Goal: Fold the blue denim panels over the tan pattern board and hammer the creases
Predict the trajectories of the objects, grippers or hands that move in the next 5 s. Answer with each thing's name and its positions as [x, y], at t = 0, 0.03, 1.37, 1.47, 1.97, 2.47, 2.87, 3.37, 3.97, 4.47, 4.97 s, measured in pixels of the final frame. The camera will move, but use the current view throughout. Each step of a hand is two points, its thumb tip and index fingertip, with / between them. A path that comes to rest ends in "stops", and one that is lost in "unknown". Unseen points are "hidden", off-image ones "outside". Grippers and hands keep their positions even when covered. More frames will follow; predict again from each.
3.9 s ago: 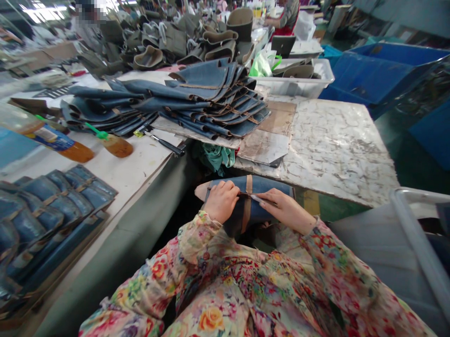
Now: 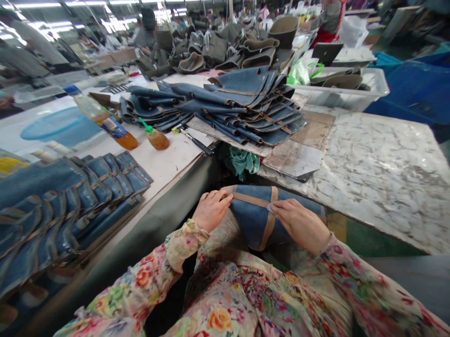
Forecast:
small mallet with black grip: [194, 140] [194, 140] [195, 150] [195, 151] [251, 194] [252, 209] [250, 218] [258, 209] [267, 217] [306, 217] [250, 211]
small pale creasing tool: [273, 208] [272, 207] [294, 223] [294, 223] [294, 223] [297, 226] [296, 226] [300, 229] stops
right hand: [278, 216]/[268, 210] [277, 216]/[268, 210] [298, 233]/[289, 220] [300, 235]/[291, 222] [300, 235]/[292, 221] [302, 239]/[295, 224] [303, 241]/[296, 225] [305, 243]/[299, 227] [306, 243]/[300, 227] stops

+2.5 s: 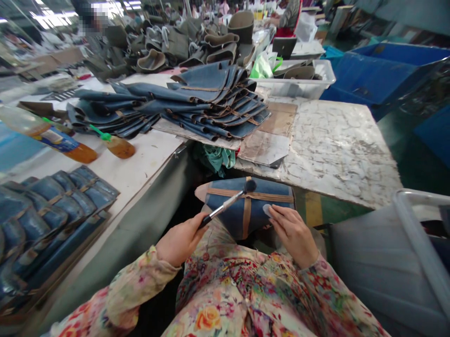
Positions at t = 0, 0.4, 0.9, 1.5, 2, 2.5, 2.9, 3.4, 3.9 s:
small mallet with black grip: [227, 203] [226, 212] [232, 201] [241, 207] [272, 200] [224, 205] [145, 160] [139, 159] [134, 170]
small pale creasing tool: [268, 210] [268, 210] [271, 212] [272, 213] [272, 213] [270, 213] [278, 213] [292, 205] [296, 202]
left hand: [205, 227]/[207, 217] [206, 231]/[209, 220] [214, 225]/[217, 214] [222, 226]/[224, 217] [248, 221]/[249, 213] [206, 226]/[209, 214] [144, 183]/[142, 175] [153, 180]/[152, 172] [203, 202]/[209, 194]
right hand: [273, 221]/[267, 208] [274, 222]/[268, 209] [276, 223]/[270, 210] [277, 224]/[270, 211] [278, 225]/[270, 212] [276, 227]/[271, 211] [281, 225]/[282, 204] [290, 214]/[293, 199] [289, 208]/[293, 196]

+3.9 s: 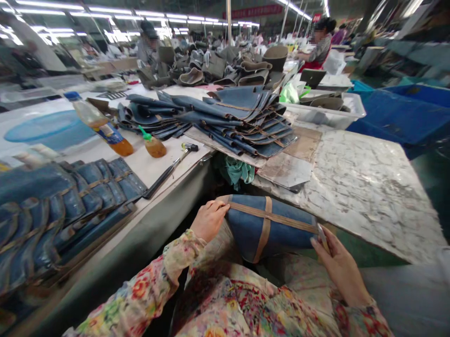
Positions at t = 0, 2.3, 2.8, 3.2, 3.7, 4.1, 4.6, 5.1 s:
small pale creasing tool: [321, 234] hidden hidden hidden [315, 189] [345, 231] [328, 251] [324, 258]
blue denim panel with tan strips: [267, 225] hidden hidden hidden hidden hidden outside outside
blue denim panel with tan strips: [236, 98] [258, 74] [399, 131] [307, 124] [265, 208] [269, 224] [267, 236] [267, 233]
left hand: [224, 213]/[230, 206] [249, 48]/[248, 51] outside [200, 104]/[200, 94] [211, 212]/[212, 206] [218, 195]/[220, 188] [279, 225]/[286, 212] [291, 231]/[301, 221]

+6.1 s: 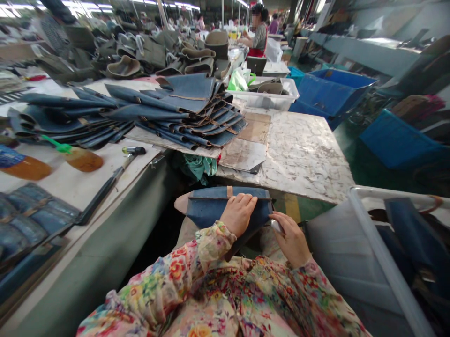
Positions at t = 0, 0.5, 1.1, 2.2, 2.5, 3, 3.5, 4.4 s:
small pale creasing tool: [276, 225] [276, 226] [287, 202] [235, 201] stops
left hand: [251, 209]/[257, 200] [253, 201]/[253, 203] [273, 212]/[271, 200] [231, 210]/[232, 200] [224, 213]/[226, 200] [223, 220]/[226, 206] [226, 208]/[226, 204] [225, 210]/[228, 204]
right hand: [276, 227]/[269, 218] [276, 229]/[269, 218] [285, 208]/[285, 191] [237, 206]/[234, 199] [239, 207]/[235, 198] [237, 206]/[233, 202] stops

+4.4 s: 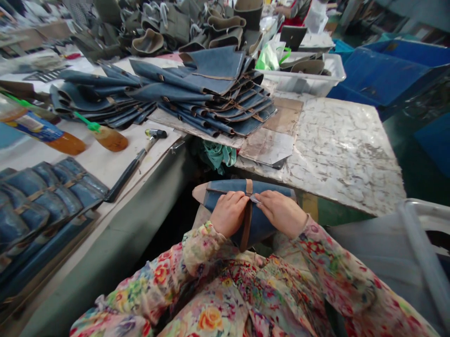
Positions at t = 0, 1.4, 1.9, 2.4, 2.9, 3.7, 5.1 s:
small mallet with black grip: [136, 162] [136, 162] [136, 162] [136, 162] [136, 162] [136, 162] [218, 209]
small pale creasing tool: [255, 198] [244, 199] [227, 195] [211, 193] [247, 197] [249, 199] [277, 218]
left hand: [245, 206]/[249, 200] [236, 207]/[241, 198] [219, 204]/[224, 195] [207, 201]/[209, 192] [206, 201]/[210, 193] [228, 203]/[232, 195] [205, 228]/[205, 226]
right hand: [258, 204]/[253, 199] [251, 205]/[242, 199] [231, 200]/[224, 198] [215, 197]/[211, 196] [251, 202]/[245, 201] [255, 206]/[248, 199] [282, 228]/[276, 214]

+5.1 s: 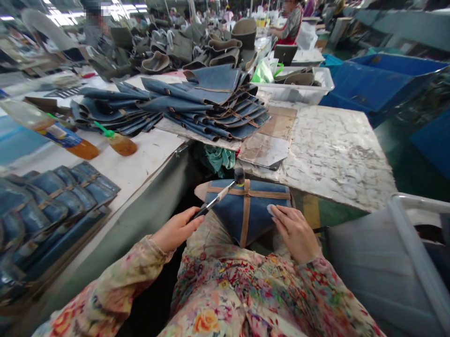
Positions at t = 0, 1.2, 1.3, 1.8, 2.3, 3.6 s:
small mallet with black grip: [217, 199] [223, 197] [219, 192] [154, 159] [135, 159] [135, 159]
small pale creasing tool: [271, 210] [271, 209] [271, 209] [293, 202] [291, 192] hidden
left hand: [205, 216]/[206, 217] [208, 221]/[211, 218] [206, 220]/[209, 215] [154, 173]/[152, 167] [196, 191]/[199, 186] [188, 126]/[190, 122]
right hand: [276, 218]/[270, 207] [276, 218]/[270, 206] [276, 218]/[270, 206] [288, 206]/[289, 194] [284, 195]/[284, 188] unknown

